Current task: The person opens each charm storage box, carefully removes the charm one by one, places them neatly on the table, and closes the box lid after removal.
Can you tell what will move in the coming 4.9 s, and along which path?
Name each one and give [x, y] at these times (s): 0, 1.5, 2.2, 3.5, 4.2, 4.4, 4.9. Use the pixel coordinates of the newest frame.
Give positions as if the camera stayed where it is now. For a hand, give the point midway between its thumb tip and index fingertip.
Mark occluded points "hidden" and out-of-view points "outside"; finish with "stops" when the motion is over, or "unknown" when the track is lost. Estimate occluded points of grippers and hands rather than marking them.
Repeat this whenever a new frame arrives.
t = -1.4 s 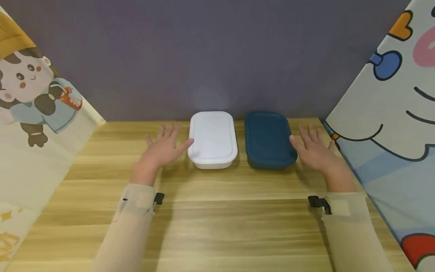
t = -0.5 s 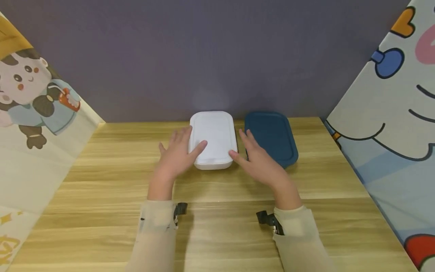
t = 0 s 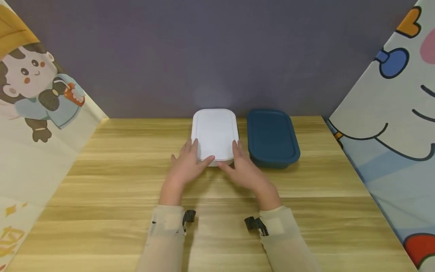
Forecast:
white plastic lid: [215, 134] [216, 148] [217, 140] [218, 134] [219, 122] [219, 118] [228, 121]
white plastic storage box: [215, 163] [218, 182] [218, 174] stops
left hand: [205, 148] [205, 168] [208, 160] [206, 151] [200, 141] [198, 140] [200, 147]
right hand: [228, 152] [235, 171] [235, 162] [235, 156] [245, 143] [251, 140] [261, 133]

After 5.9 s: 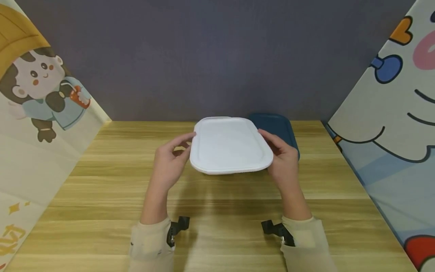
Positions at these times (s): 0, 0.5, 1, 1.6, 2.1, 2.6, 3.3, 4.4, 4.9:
white plastic lid: [229, 144] [229, 136] [225, 145] [225, 147] [223, 148] [202, 149] [167, 157] [155, 180] [146, 176]
left hand: [195, 140] [198, 144] [196, 144] [197, 147] [195, 147] [175, 148] [141, 157] [130, 183] [120, 178]
right hand: [262, 138] [264, 139] [258, 143] [257, 143] [255, 144] [231, 145] [195, 149] [179, 175] [169, 172]

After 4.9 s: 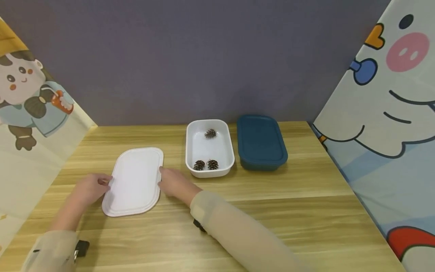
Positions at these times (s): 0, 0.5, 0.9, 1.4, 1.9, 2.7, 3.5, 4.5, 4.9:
white plastic lid: [135, 181] [118, 171] [108, 165] [105, 161] stops
right hand: [158, 176] [142, 169] [130, 164] [125, 161] [130, 165] [149, 180] [218, 161] [254, 163] [255, 160]

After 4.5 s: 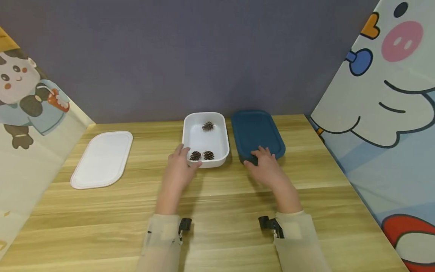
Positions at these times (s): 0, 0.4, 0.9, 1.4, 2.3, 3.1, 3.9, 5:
dark teal plastic lid: [258, 134] [258, 134] [258, 134] [258, 134] [257, 133] [258, 130] [253, 116] [240, 106]
left hand: [196, 155] [195, 154] [199, 150] [221, 134] [242, 136] [240, 130] [231, 111] [215, 101]
right hand: [251, 157] [252, 154] [253, 150] [268, 133] [278, 128] [280, 124] [280, 118] [271, 104]

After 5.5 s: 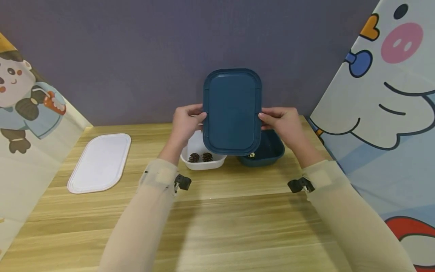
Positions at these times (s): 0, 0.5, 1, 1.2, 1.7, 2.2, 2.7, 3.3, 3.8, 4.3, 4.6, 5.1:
dark teal plastic lid: [232, 113] [215, 112] [192, 113] [181, 118] [158, 145] [151, 165] [149, 176] [150, 181] [151, 181] [151, 181] [153, 172] [153, 162]
left hand: [206, 108] [190, 107] [166, 115] [156, 121] [136, 150] [130, 171] [126, 182] [128, 189] [127, 206] [129, 207] [131, 201] [132, 188]
right hand: [263, 111] [245, 111] [219, 110] [207, 113] [180, 137] [171, 158] [171, 178] [174, 185] [169, 202] [169, 201] [170, 193] [168, 181]

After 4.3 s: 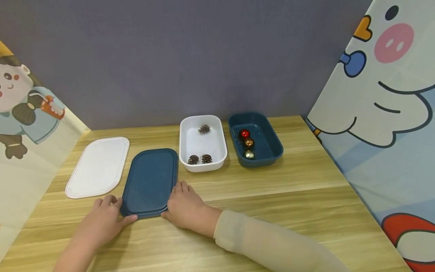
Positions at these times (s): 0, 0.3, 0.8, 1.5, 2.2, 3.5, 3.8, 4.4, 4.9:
dark teal plastic lid: [151, 183] [152, 174] [152, 164] [152, 163] stops
left hand: [128, 210] [131, 204] [131, 191] [132, 188] [146, 171] [188, 150] [192, 149] stops
right hand: [169, 203] [170, 196] [168, 183] [166, 180] [171, 168] [217, 148] [221, 148] [219, 147] [208, 151]

